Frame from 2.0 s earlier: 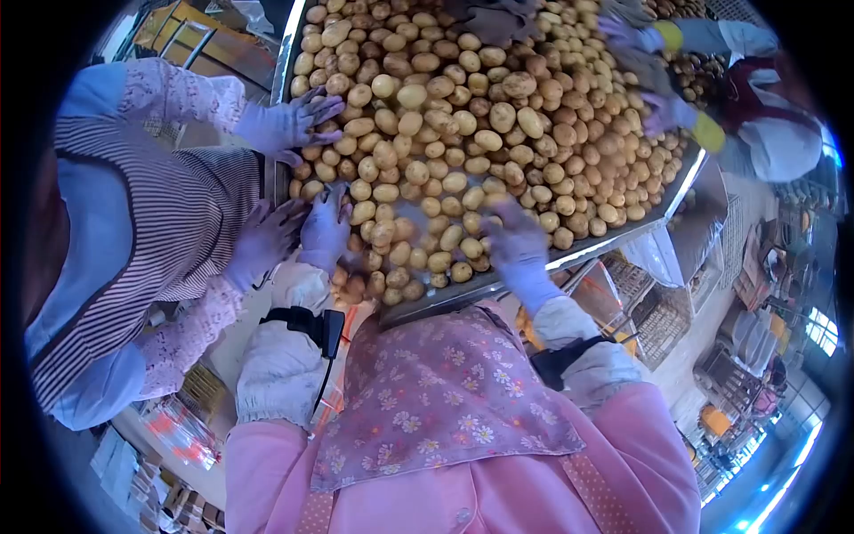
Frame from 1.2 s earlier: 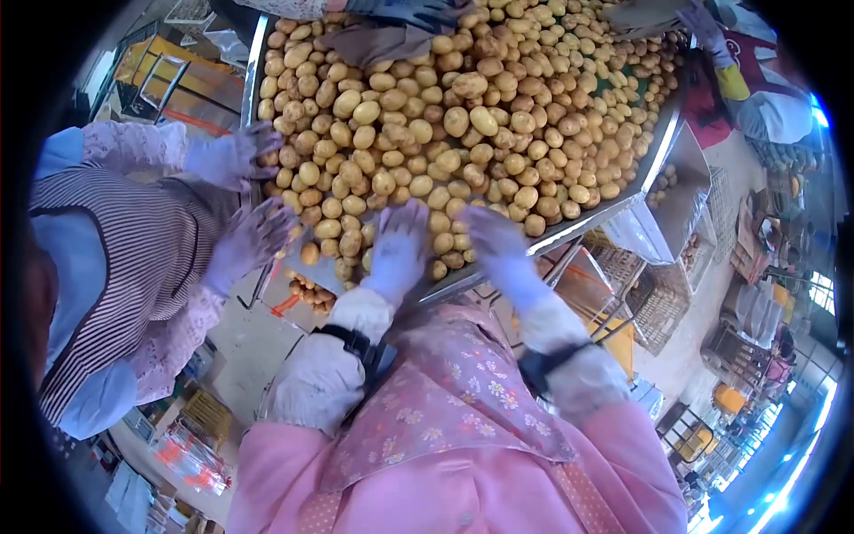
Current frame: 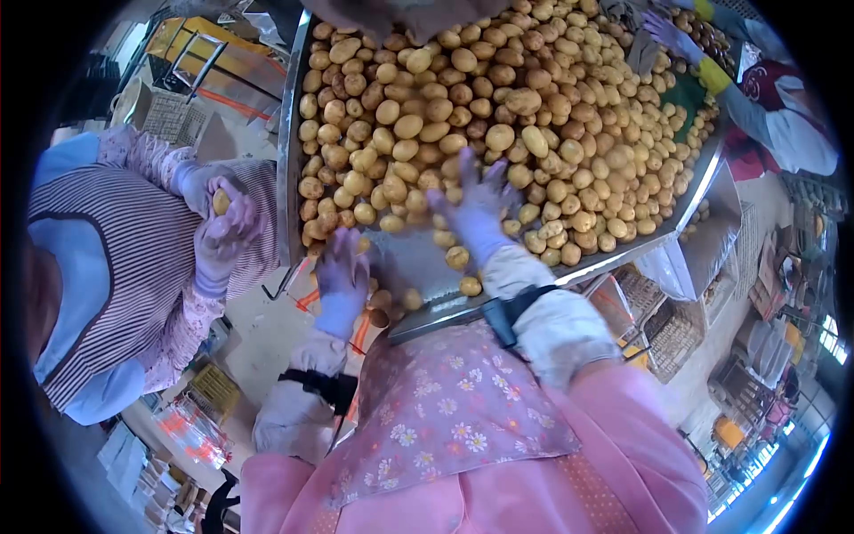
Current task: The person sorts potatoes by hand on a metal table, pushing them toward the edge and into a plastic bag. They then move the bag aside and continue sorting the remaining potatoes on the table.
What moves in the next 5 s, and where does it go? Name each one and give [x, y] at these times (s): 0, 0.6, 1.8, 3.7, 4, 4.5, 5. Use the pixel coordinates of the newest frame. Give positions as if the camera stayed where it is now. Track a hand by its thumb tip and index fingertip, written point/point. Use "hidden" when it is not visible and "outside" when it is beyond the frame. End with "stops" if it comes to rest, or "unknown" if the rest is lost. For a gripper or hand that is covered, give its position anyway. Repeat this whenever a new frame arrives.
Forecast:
pile of yellow potatoes: [474, 140] [482, 150] [488, 137] [512, 150] [490, 132] [471, 161] [485, 193]
left hand: [372, 264]/[366, 239] [387, 302]/[392, 275] [380, 220]/[375, 194] [472, 304]/[478, 276] [433, 309]/[441, 281] [417, 265]/[407, 235] [392, 404]/[378, 393]
right hand: [431, 205]/[458, 157] [496, 273]/[499, 237] [414, 246]/[401, 206] [644, 285]/[656, 272] [464, 246]/[462, 210] [461, 273]/[447, 236] [396, 287]/[394, 244]

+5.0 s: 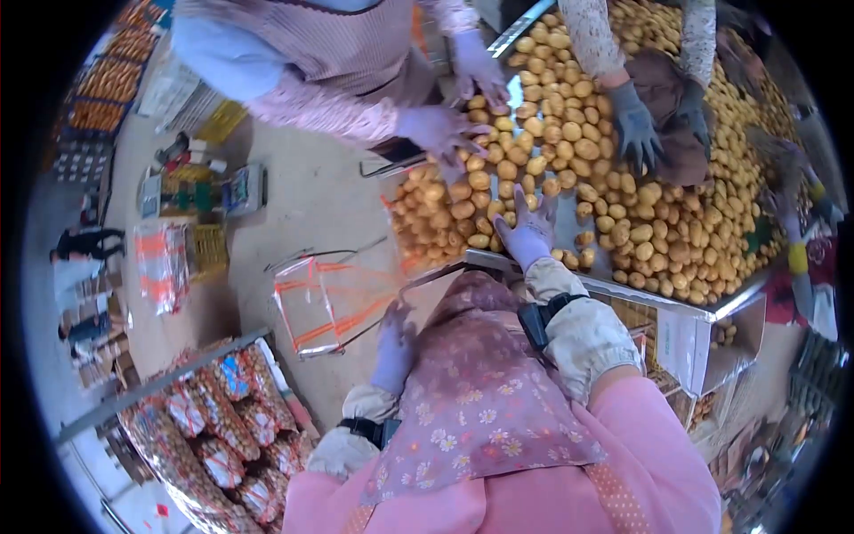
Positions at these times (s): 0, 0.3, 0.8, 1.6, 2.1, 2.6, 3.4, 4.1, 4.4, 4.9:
metal stand with clear orange-striped plastic bag: [327, 299] [327, 299] [327, 299] [354, 310] [379, 288] [417, 214] [466, 169] stops
pile of yellow potatoes: [614, 187] [616, 176] [590, 148] [590, 148] [590, 148] [590, 148] [624, 149] [617, 132] [625, 145] [624, 168]
left hand: [412, 328]/[408, 308] [370, 381]/[372, 378] [320, 345]/[323, 343] [381, 345]/[386, 340] [417, 330]/[419, 325] [452, 269]/[454, 263] [475, 167]/[471, 154] [505, 133]/[511, 119] [557, 205]/[554, 188] [523, 194]/[530, 190]
right hand: [497, 220]/[518, 187] [477, 239]/[475, 221] [465, 223]/[462, 191] [468, 223]/[462, 198] [466, 218]/[456, 194] [468, 221]/[459, 194] [531, 218]/[544, 190] [572, 240]/[567, 218] [580, 218]/[572, 209] [659, 358]/[671, 348]

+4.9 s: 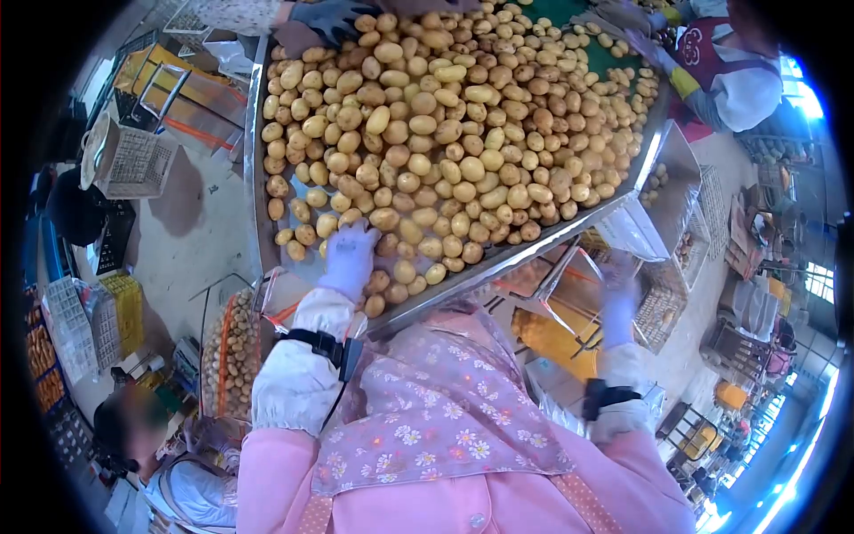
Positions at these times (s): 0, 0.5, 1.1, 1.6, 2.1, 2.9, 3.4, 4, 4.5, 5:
pile of yellow potatoes: [440, 140] [440, 152] [426, 142] [410, 121] [403, 111] [408, 126] [418, 135] [467, 137] [477, 81] [422, 103]
left hand: [369, 243]/[373, 232] [342, 269]/[350, 255] [346, 269]/[346, 244] [326, 268]/[318, 240] [316, 213]/[302, 185] [302, 244]/[292, 229] [321, 250]/[315, 225] [392, 259]/[395, 230] [369, 254]/[360, 224] [373, 267]/[371, 239]
right hand: [604, 271]/[609, 254] [483, 272]/[479, 255] [539, 264]/[545, 245] [425, 254]/[409, 217] [365, 217]/[363, 173] [353, 183]/[359, 140] [441, 269]/[436, 239] [559, 260]/[568, 242] [386, 232]/[391, 192] [383, 224]/[382, 187]

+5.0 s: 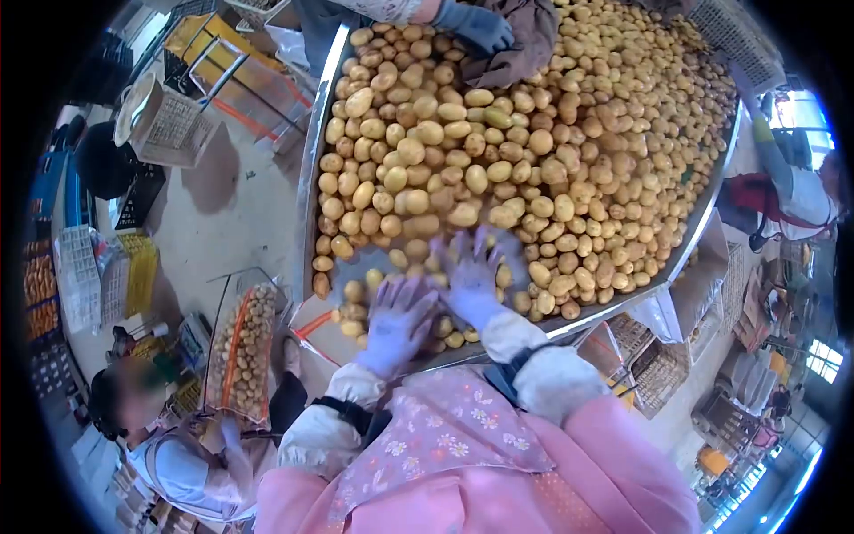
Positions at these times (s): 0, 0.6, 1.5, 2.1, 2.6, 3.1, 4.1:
pile of yellow potatoes: [500, 174] [495, 179] [476, 202] [495, 205] [512, 216] [509, 213] [496, 191]
left hand: [420, 324]/[423, 298] [405, 276]/[400, 243] [341, 257]/[337, 234] [418, 295]/[406, 272] [408, 243]/[417, 220] [374, 271]/[365, 247] [421, 315]/[423, 290]
right hand: [434, 280]/[440, 243] [484, 295]/[477, 257] [504, 294]/[506, 260] [467, 300]/[463, 277] [552, 319]/[556, 294] [424, 285]/[424, 273] [467, 294]/[478, 269]

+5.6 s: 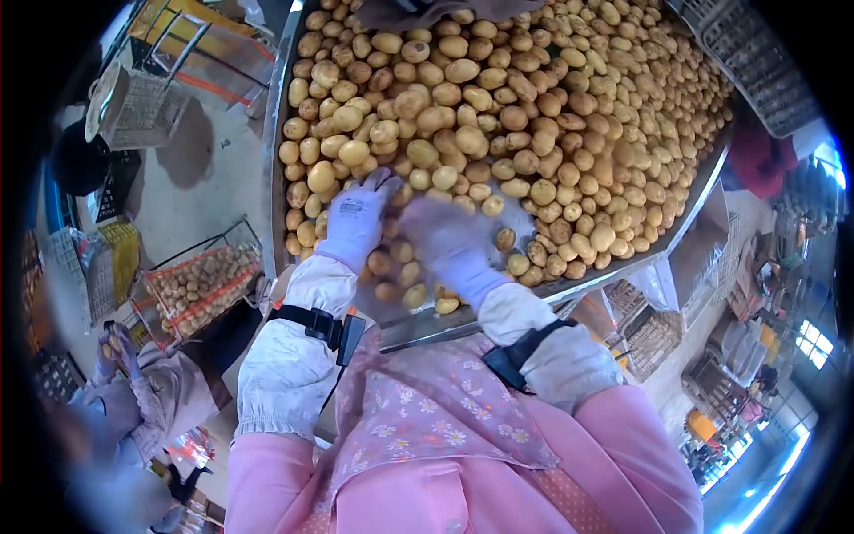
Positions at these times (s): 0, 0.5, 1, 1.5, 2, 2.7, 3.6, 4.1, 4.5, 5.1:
pile of yellow potatoes: [480, 133] [488, 147] [489, 125] [484, 125] [476, 136] [462, 137] [490, 141] [471, 136] [479, 134] [486, 145]
left hand: [379, 201]/[396, 179] [324, 268]/[326, 243] [372, 278]/[367, 265] [365, 194]/[350, 166] [338, 246]/[328, 217] [386, 313]/[395, 288] [365, 149]/[356, 118] [365, 296]/[356, 266] [391, 165]/[381, 136] [421, 293]/[415, 265]
right hand: [419, 239]/[407, 220] [502, 235]/[514, 212] [470, 197]/[492, 158] [461, 173]/[486, 133] [455, 144]/[479, 103] [473, 260]/[460, 225] [438, 240]/[427, 204] [470, 261]/[453, 224] [456, 202]/[448, 161] [475, 249]/[480, 214]

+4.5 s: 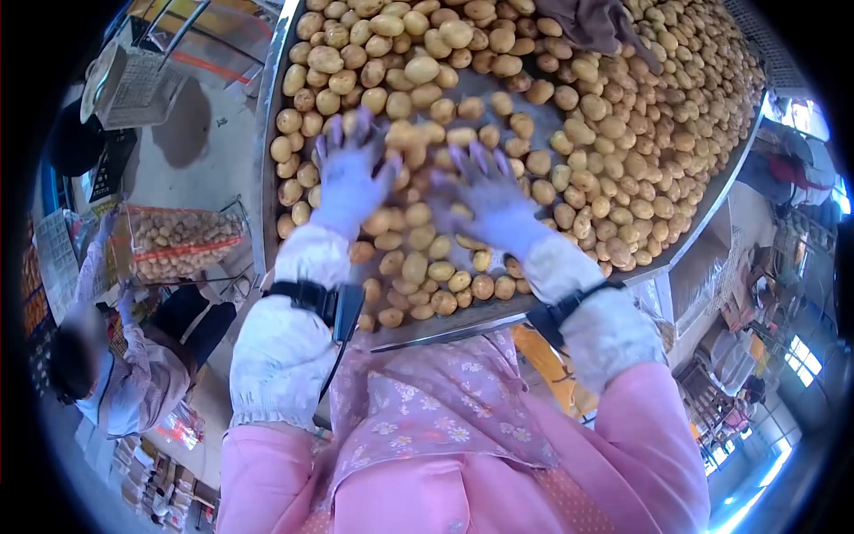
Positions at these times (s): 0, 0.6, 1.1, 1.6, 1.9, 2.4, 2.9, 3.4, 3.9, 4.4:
pile of yellow potatoes: [487, 133] [493, 146] [526, 174] [500, 136] [475, 118] [476, 137] [503, 157] [509, 134] [493, 111] [512, 139]
left hand: [390, 161]/[381, 130] [415, 296]/[410, 266] [400, 322]/[422, 296] [390, 273]/[395, 243] [336, 260]/[335, 233] [319, 234]/[322, 206] [446, 304]/[460, 272] [445, 278]/[459, 244] [344, 163]/[340, 131] [425, 237]/[440, 202]
right hand: [457, 204]/[452, 160] [474, 255]/[481, 219] [594, 372]/[595, 363] [456, 242]/[464, 208] [495, 122]/[519, 83] [493, 271]/[496, 234] [471, 308]/[471, 284] [488, 235]/[509, 205] [466, 183]/[461, 161] [579, 290]/[602, 270]

